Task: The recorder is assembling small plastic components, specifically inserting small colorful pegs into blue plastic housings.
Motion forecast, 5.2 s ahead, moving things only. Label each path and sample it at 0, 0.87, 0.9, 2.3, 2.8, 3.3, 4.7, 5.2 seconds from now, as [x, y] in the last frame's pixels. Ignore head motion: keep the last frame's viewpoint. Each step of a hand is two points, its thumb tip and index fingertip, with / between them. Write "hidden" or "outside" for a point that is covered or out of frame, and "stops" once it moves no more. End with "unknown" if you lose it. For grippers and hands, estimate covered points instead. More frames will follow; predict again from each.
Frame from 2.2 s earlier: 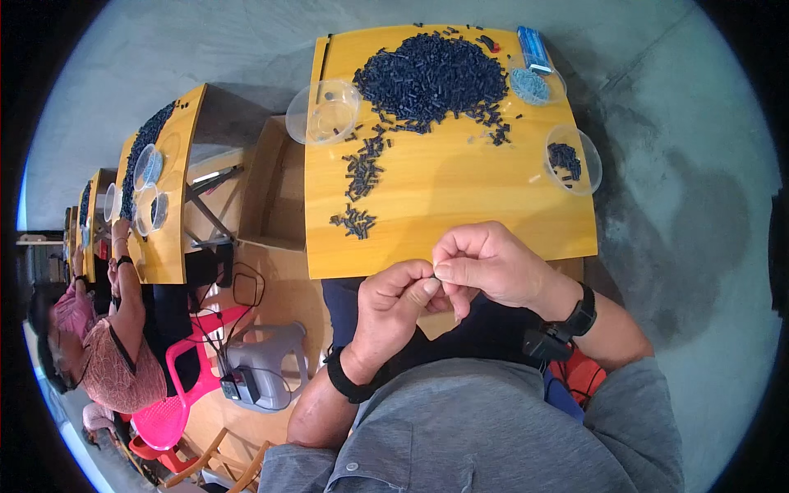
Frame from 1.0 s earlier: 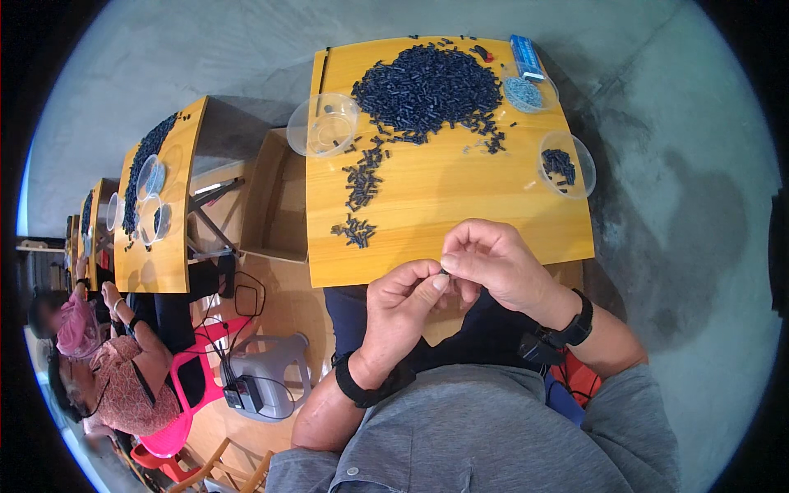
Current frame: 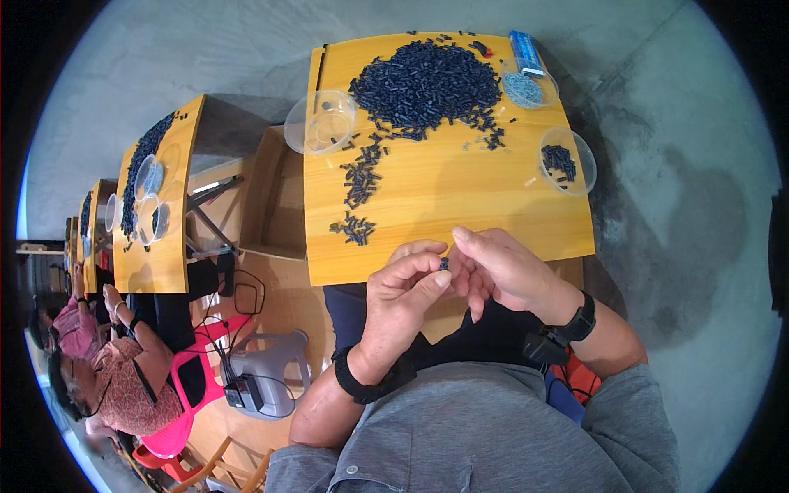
small dark blue plastic housing: [444, 264] [459, 295] [460, 294] hidden hidden hidden hidden hidden
left hand: [442, 274]/[445, 266] [451, 292]/[462, 280] [451, 291]/[462, 278] [432, 298]/[442, 293] [417, 270]/[417, 261] [400, 241]/[404, 244] [406, 240]/[408, 244] [407, 240]/[408, 244]
right hand: [462, 227]/[459, 275] [435, 263]/[469, 310] [434, 263]/[468, 308] [429, 272]/[435, 313] [543, 167]/[552, 181] [492, 168]/[496, 167] [419, 152]/[420, 129] [420, 167]/[424, 140]

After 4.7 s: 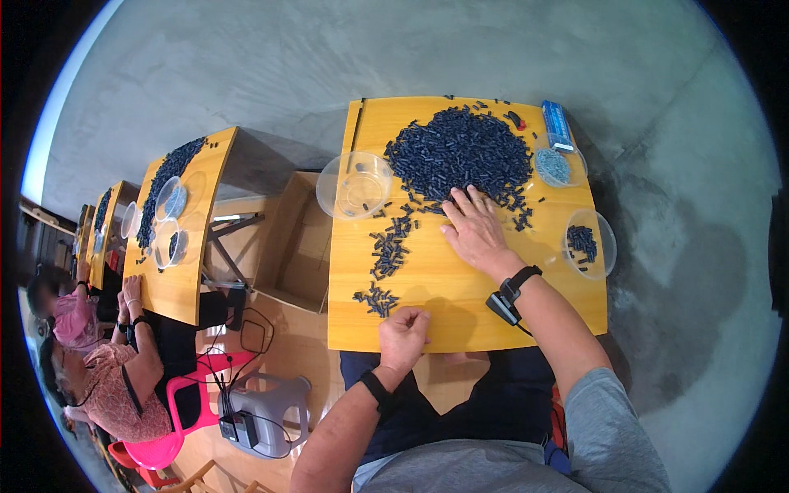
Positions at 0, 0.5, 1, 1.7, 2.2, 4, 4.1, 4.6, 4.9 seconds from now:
small dark blue plastic housing: hidden hidden hidden [467, 255] [468, 256] [471, 244] [475, 245] [453, 309] hidden
handful of dark blue plastic housings: [462, 195] [460, 204] [456, 217] [461, 226] stops
right hand: [447, 226]/[450, 202] [447, 241]/[453, 215] [446, 251]/[450, 225] [481, 249]/[478, 240] [474, 261]/[474, 255] [476, 247]/[478, 244] [475, 249]/[478, 245] [460, 309]/[462, 306] [479, 265]/[478, 264]

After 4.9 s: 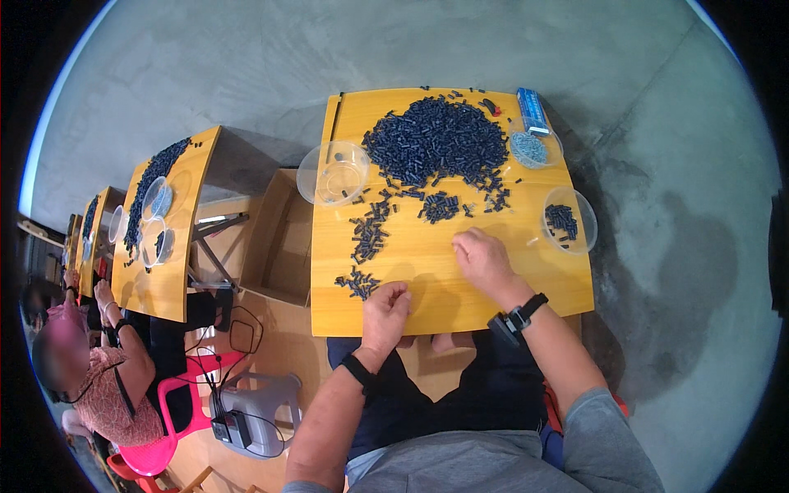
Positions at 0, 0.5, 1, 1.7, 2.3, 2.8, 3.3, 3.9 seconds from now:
small dark blue plastic housing: hidden hidden hidden [423, 258] [410, 298] [392, 290] [393, 295] [418, 311]
left hand: [407, 294]/[405, 287] [407, 294]/[406, 291] [408, 294]/[407, 292] [408, 293]/[404, 278] [411, 305]/[414, 300] [392, 299]/[393, 287] [386, 299]/[399, 293] [411, 316]/[422, 307]
right hand: [459, 245]/[458, 244] [438, 224]/[438, 217] [436, 228]/[445, 227] [430, 257]/[428, 261] [426, 261]/[425, 265] [432, 225]/[432, 224] [434, 225]/[439, 226] [437, 297]/[433, 300]

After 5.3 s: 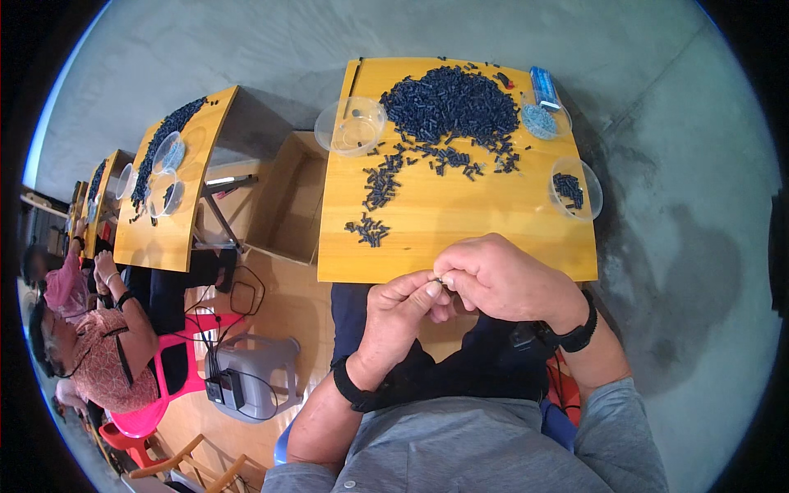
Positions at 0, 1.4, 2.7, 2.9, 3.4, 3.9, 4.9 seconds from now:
small dark blue plastic housing: [439, 281] [433, 270] [437, 276] [428, 256] [421, 254] stops
left hand: [433, 284]/[447, 279] [433, 276]/[444, 274] [432, 282]/[441, 279] [426, 260]/[431, 259] [420, 261]/[423, 257] stops
right hand: [450, 279]/[453, 286] [446, 268]/[442, 268] [450, 281]/[443, 274] [454, 232]/[454, 230] [448, 176]/[446, 171] [448, 179]/[450, 176] [447, 223]/[446, 226]

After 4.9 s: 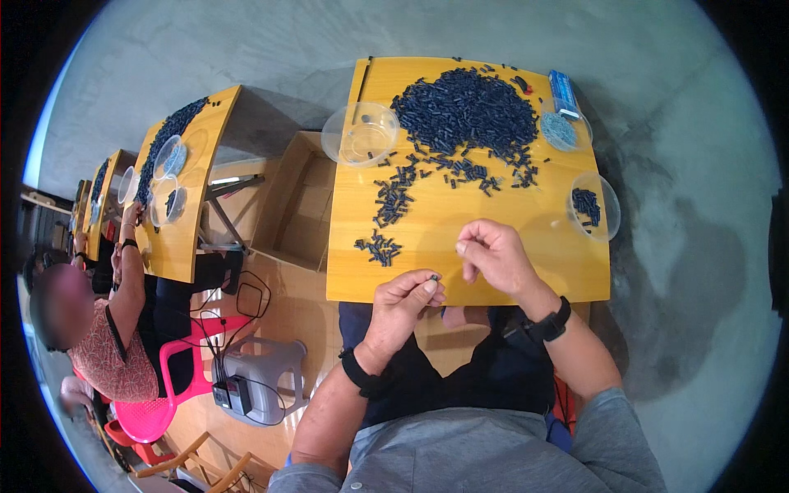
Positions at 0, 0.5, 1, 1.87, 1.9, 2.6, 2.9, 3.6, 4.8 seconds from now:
small dark blue plastic housing: [434, 277] [449, 297] [452, 310] [455, 314] [454, 313] hidden hidden [460, 305] [460, 304]
left hand: [429, 282]/[437, 278] [443, 305]/[453, 297] [448, 318]/[456, 310] [449, 321]/[460, 313] [449, 320]/[460, 312] [448, 308]/[461, 307] [452, 303]/[466, 303] [453, 311]/[470, 310] [455, 314]/[464, 306]
right hand: [462, 244]/[461, 248] [467, 290]/[460, 288] [468, 301]/[461, 306] [466, 306]/[461, 311] [466, 306]/[462, 311] [460, 300]/[465, 313] [462, 296]/[466, 311] [472, 296]/[469, 314] [475, 291]/[466, 300]

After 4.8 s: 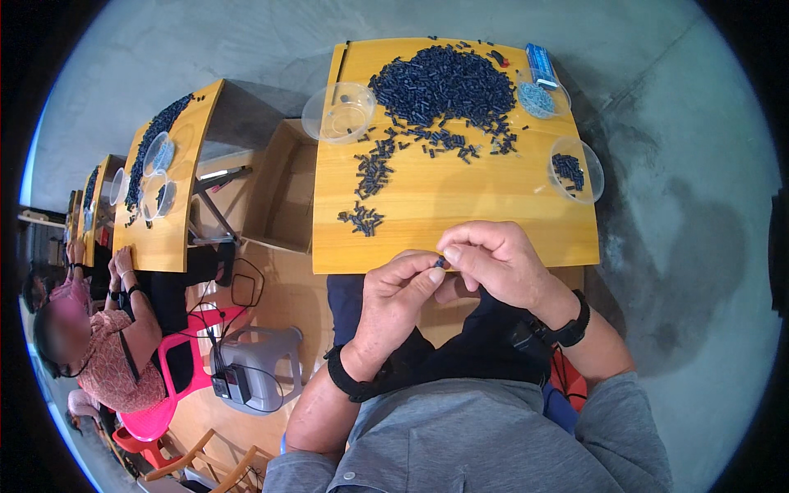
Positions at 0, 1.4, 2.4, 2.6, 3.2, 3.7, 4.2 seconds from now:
small dark blue plastic housing: [440, 261] [441, 251] [446, 271] [446, 268] hidden hidden [432, 281]
left hand: [437, 273]/[445, 265] [433, 260]/[445, 255] [446, 284]/[456, 268] [445, 280]/[454, 268] [445, 279]/[456, 275] [436, 285]/[449, 275] [435, 294]/[443, 280]
right hand: [453, 245]/[446, 256] [454, 232]/[455, 257] [450, 237]/[460, 291] [449, 238]/[459, 290] [443, 251]/[461, 295] [431, 268]/[435, 300] [436, 258]/[433, 297]

